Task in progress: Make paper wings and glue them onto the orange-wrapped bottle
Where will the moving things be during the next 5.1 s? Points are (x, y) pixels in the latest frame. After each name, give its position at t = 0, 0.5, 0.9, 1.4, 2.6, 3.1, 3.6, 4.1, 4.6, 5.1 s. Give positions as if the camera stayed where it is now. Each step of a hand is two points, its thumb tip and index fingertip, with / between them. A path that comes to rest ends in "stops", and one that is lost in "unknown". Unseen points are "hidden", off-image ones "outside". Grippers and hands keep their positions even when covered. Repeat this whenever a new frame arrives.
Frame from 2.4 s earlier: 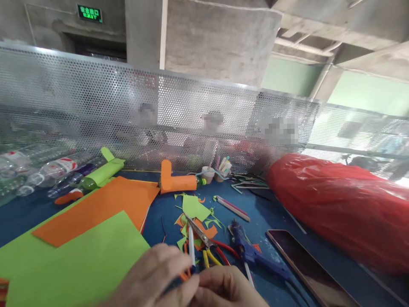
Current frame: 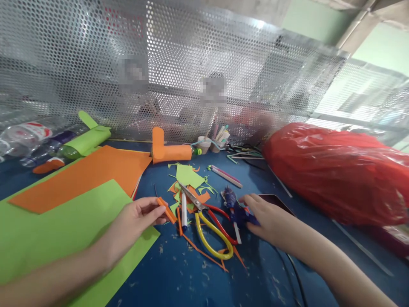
small folded orange paper strip: (167, 210) (167, 211) (172, 227) (173, 229) (173, 231) (174, 230) (173, 231) (173, 232) (173, 229) (173, 228)
blue hot glue gun: (237, 211) (246, 204) (220, 221) (217, 233) (210, 239) stops
left hand: (171, 204)/(170, 207) (172, 207)/(170, 211) (174, 223)/(175, 228) (175, 225)/(177, 230) (176, 225)/(173, 223) (176, 225)/(173, 220) (177, 225)/(172, 221) (178, 226)/(172, 222) (175, 224)/(170, 219) (174, 223)/(170, 216)
right hand: (252, 220)/(240, 210) (244, 221)/(236, 194) (212, 235)/(203, 240) (210, 258)/(202, 235) (203, 258)/(198, 230) (202, 255)/(195, 235) (204, 258)/(199, 231) (203, 257)/(198, 230) (203, 257)/(196, 237) (201, 252)/(195, 243)

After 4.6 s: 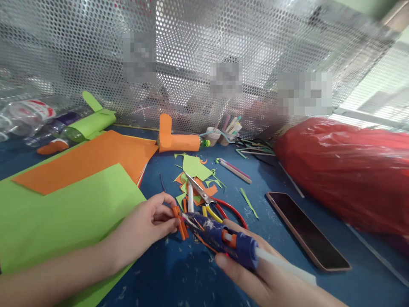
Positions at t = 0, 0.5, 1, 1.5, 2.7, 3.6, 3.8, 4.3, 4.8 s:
small folded orange paper strip: (180, 222) (180, 220) (180, 221) (177, 213) (177, 210) (191, 234) (193, 240) (191, 244) (192, 244)
blue hot glue gun: (227, 240) (227, 241) (226, 241) (226, 242) (259, 201) (241, 206) stops
left hand: (183, 217)/(178, 211) (182, 215)/(177, 208) (181, 216)/(177, 208) (178, 210)/(174, 200) (177, 205)/(171, 197) (190, 226)/(180, 218) (193, 234)/(183, 226) (193, 241)/(180, 239) (196, 245)/(191, 242)
right hand: (215, 255)/(206, 232) (213, 250)/(205, 239) (215, 255)/(208, 240) (217, 253)/(213, 251) (246, 214)/(245, 206) (203, 258)/(211, 236) (196, 274)/(204, 247) (208, 252)/(204, 257) (212, 252)/(207, 258)

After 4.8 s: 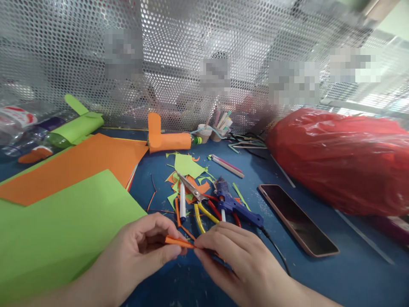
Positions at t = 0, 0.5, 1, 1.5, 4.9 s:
small folded orange paper strip: (180, 243) (182, 255) (184, 257) (184, 251) (185, 224)
left hand: (184, 244)/(179, 242) (176, 255)/(178, 260) (175, 252)/(180, 264) (173, 247)/(176, 262) (168, 219)/(179, 219)
right hand: (200, 249)/(195, 256) (193, 261)/(188, 260) (192, 261)/(184, 261) (194, 254)/(199, 263) (205, 230)/(185, 223)

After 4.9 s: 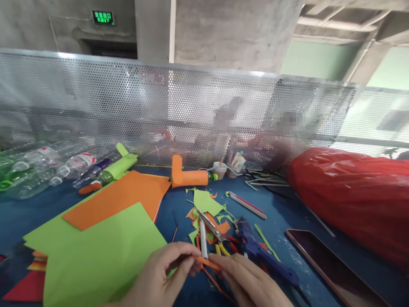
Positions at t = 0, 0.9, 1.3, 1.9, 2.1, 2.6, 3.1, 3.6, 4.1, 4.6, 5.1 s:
small folded orange paper strip: (207, 263) (206, 280) (207, 282) (206, 273) (209, 275) (199, 261) (199, 260) (200, 265) (201, 267) (200, 266) (209, 251)
blue hot glue gun: (251, 244) (251, 244) (251, 244) (251, 244) (251, 244) (253, 249) (255, 244) (258, 240) (266, 244) stops
scissors with red and yellow handles: (219, 236) (219, 236) (219, 236) (219, 236) (219, 236) (219, 236) (219, 236) (219, 236) (220, 237) (229, 226) (228, 227)
left hand: (191, 255)/(201, 257) (197, 278)/(204, 279) (199, 279)/(201, 288) (195, 268)/(197, 273) (195, 266)/(203, 271) (190, 256)/(190, 258) (191, 256)/(191, 258) (191, 258)/(192, 262) (191, 259)/(194, 264) (192, 258)/(196, 265) (201, 248)/(204, 252)
right hand: (227, 272)/(208, 260) (217, 286)/(205, 283) (218, 287)/(221, 299) (220, 281)/(213, 283) (218, 281)/(219, 285) (259, 266)/(259, 249) unknown

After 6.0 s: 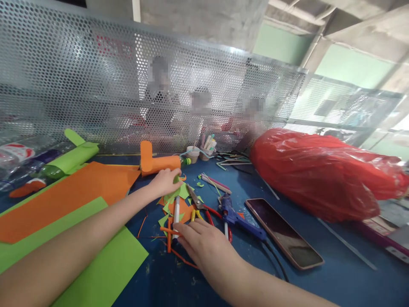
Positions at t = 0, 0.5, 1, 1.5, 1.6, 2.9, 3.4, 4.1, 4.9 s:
small folded orange paper strip: (171, 231) (192, 203) (171, 260) (176, 254) (175, 255) (172, 264) (176, 277) outside outside
blue hot glue gun: (232, 215) (232, 215) (232, 215) (232, 215) (232, 215) (232, 215) (229, 213) (228, 218) (221, 230)
green paper wing cutout: (173, 198) (172, 207) (165, 301) (167, 302) (166, 302) outside outside (179, 301) (180, 299)
right hand: (180, 236)/(174, 231) (201, 205)/(194, 206) (183, 261)/(177, 269) (190, 254)/(184, 253) (191, 249)/(183, 254) (187, 256)/(183, 258) (237, 225)/(233, 213) (211, 232)/(216, 229) unknown

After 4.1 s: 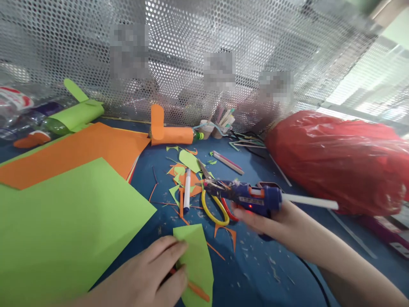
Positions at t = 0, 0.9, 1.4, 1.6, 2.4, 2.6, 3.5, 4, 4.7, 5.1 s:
blue hot glue gun: (252, 197) (241, 208) (235, 213) (227, 224) (219, 228) (225, 228) (220, 229) (219, 229) (221, 230) (231, 229)

